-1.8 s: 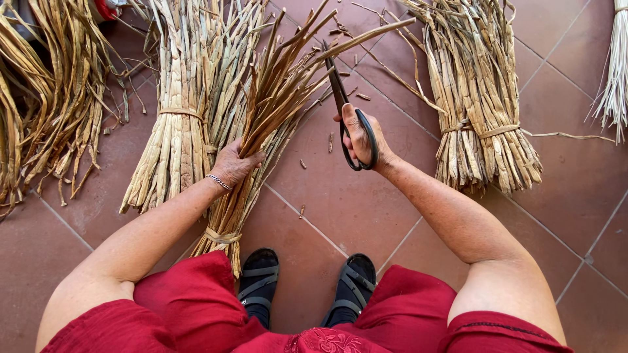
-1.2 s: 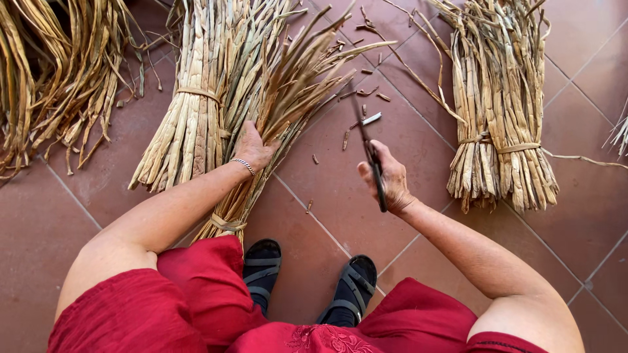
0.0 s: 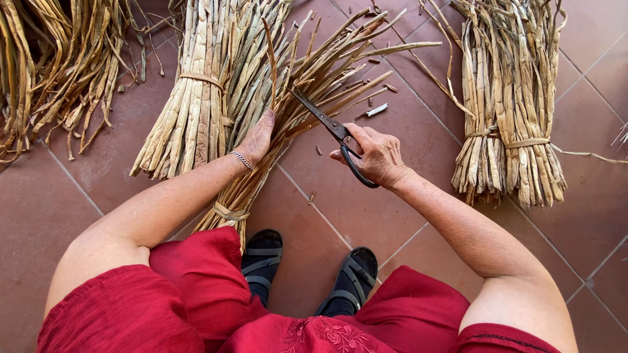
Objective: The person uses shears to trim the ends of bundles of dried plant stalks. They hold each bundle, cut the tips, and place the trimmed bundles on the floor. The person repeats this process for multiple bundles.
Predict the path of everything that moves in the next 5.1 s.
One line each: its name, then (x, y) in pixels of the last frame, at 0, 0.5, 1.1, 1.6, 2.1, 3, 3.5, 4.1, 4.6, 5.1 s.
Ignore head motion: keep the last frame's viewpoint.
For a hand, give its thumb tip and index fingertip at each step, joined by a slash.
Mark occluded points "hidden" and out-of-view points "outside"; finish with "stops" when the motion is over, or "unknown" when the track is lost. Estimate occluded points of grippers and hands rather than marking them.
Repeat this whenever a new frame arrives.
black metal shears: (339, 132) (350, 145) (335, 123) (373, 110) (393, 111) (383, 119) (394, 101) (411, 87) (407, 86) (413, 78)
tied bundle of brownish dried stalks: (282, 123) (283, 119) (287, 117) (273, 119) (255, 119) (298, 149) (299, 141) (268, 87) stops
left hand: (270, 112)/(271, 113) (279, 119)/(268, 111) (287, 126)/(270, 114) (283, 143)/(259, 112) (257, 124)/(249, 107) (269, 203)/(264, 153) (261, 193)/(258, 149) (232, 150)/(240, 134) (227, 152)/(232, 131) (228, 151)/(235, 135)
right hand: (332, 156)/(346, 124) (340, 158)/(351, 141) (331, 149)/(347, 120) (365, 130)/(374, 112) (389, 118)/(386, 123) (375, 122)/(378, 127) (387, 103)/(388, 100) (403, 102)/(410, 85) (397, 105)/(409, 82) (400, 94)/(419, 73)

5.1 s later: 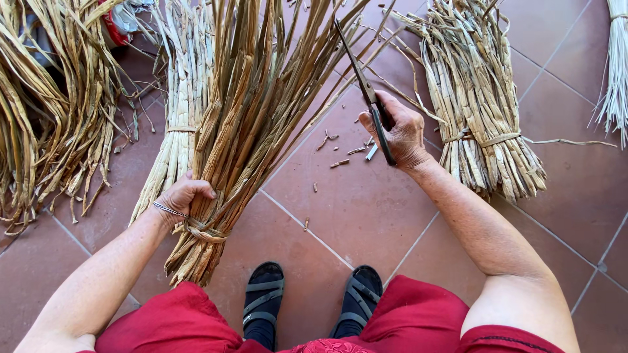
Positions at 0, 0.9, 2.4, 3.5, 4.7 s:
black metal shears: (370, 98) (378, 96) (403, 78) (377, 98) (349, 176)
tied bundle of brownish dried stalks: (243, 123) (243, 119) (233, 113) (129, 119) (158, 145)
left hand: (211, 193)/(216, 175) (205, 191)/(201, 171) (196, 188)/(205, 168) (115, 116)/(101, 94) (159, 196)/(138, 158)
right hand: (360, 115)/(375, 92) (366, 105)/(372, 98) (395, 83)/(391, 71) (380, 99)/(379, 109) (360, 201)/(362, 181)

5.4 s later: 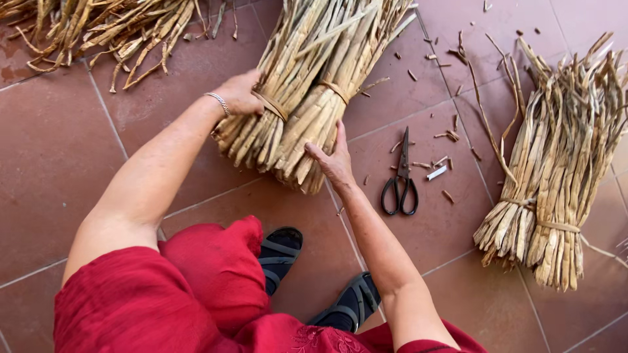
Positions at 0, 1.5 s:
black metal shears: (402, 175) (430, 132)
tied bundle of brownish dried stalks: (289, 59) (253, 20)
tied bundle of pale dried stalks: (343, 71) (339, 12)
left hand: (262, 111)/(261, 73) (314, 84)/(315, 68)
right hand: (306, 145)/(338, 118) (386, 149)/(394, 146)

